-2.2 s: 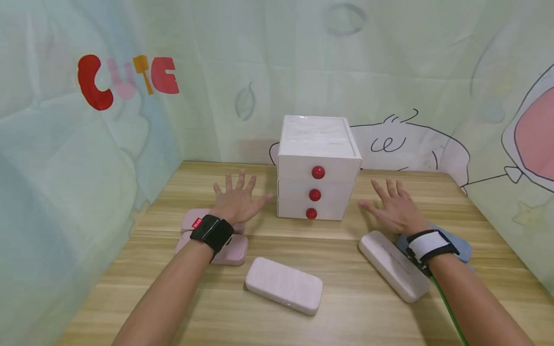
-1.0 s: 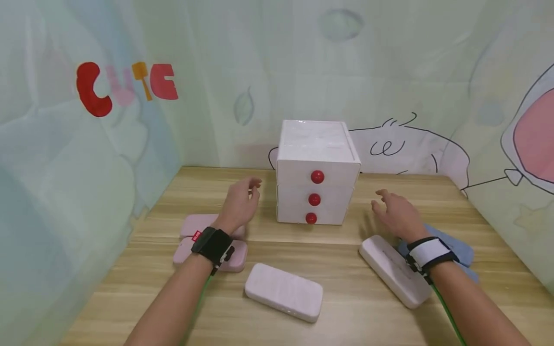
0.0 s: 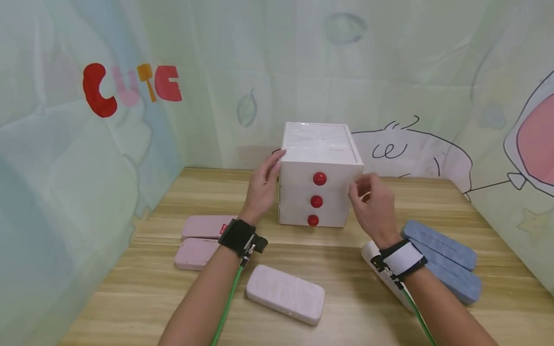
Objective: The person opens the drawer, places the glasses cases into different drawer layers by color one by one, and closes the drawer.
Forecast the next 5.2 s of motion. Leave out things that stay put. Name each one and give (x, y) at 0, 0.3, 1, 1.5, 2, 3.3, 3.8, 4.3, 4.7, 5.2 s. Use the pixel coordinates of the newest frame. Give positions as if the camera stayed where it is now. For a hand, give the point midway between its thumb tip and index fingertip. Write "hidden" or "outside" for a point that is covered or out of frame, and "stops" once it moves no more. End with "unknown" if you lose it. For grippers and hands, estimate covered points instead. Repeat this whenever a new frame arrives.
right hand: (343, 182) (336, 171) (334, 172) (309, 184) (306, 182) (307, 186) (307, 188) (307, 189) stops

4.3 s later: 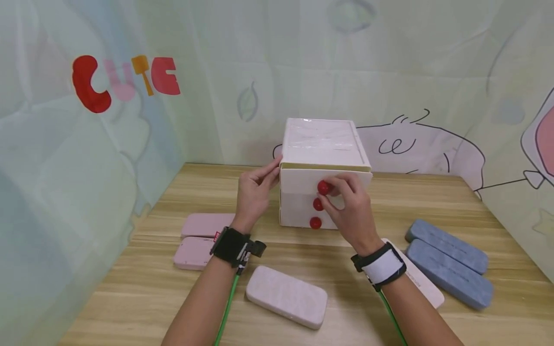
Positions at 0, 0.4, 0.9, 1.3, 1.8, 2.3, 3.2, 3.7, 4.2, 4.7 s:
right hand: (310, 189) (311, 190) (311, 192) (312, 195) (312, 198) (312, 199) (312, 200) stops

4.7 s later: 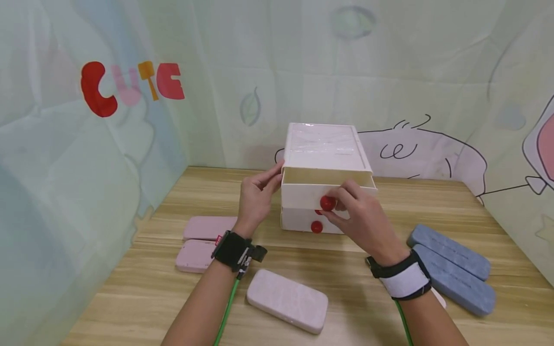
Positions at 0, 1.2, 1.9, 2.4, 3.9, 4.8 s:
right hand: (313, 208) (314, 211) (315, 212) (316, 215) (317, 219) (318, 222)

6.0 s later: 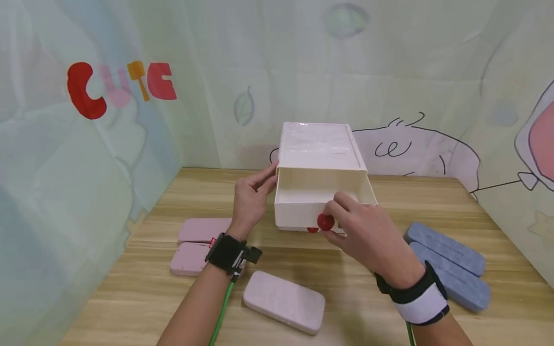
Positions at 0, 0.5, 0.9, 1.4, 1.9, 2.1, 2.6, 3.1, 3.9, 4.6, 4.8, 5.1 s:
right hand: (316, 227) (317, 228) (317, 230) (317, 232) (318, 233) (317, 234) (317, 239) (317, 242) (322, 242) (324, 244) (324, 243) (320, 244)

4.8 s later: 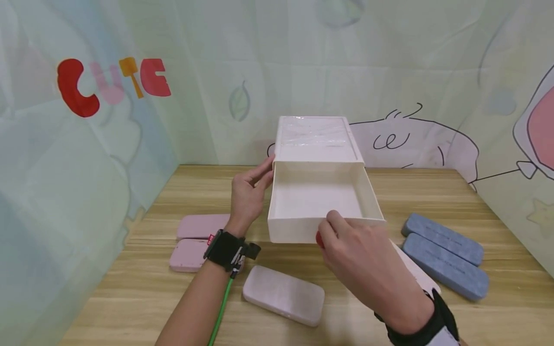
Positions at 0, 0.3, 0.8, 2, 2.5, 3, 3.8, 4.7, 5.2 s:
pink glasses case: (207, 226) (207, 226) (207, 226) (207, 226) (207, 226) (214, 228) (214, 227) (214, 221) (215, 213)
left hand: (265, 164) (265, 164) (265, 164) (221, 205) (214, 221) (212, 226) (214, 224) (213, 218) (212, 209)

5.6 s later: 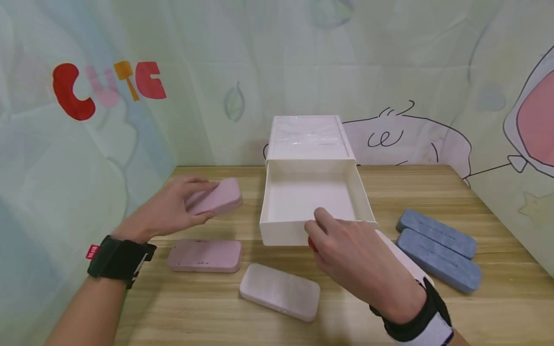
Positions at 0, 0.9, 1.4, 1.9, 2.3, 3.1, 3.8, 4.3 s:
pink glasses case: (209, 200) (227, 174) (255, 164) (281, 159) (302, 159) (320, 175) (325, 184) (322, 188)
left hand: (206, 199) (223, 177) (249, 168) (274, 162) (295, 164) (312, 179) (314, 189) (312, 192)

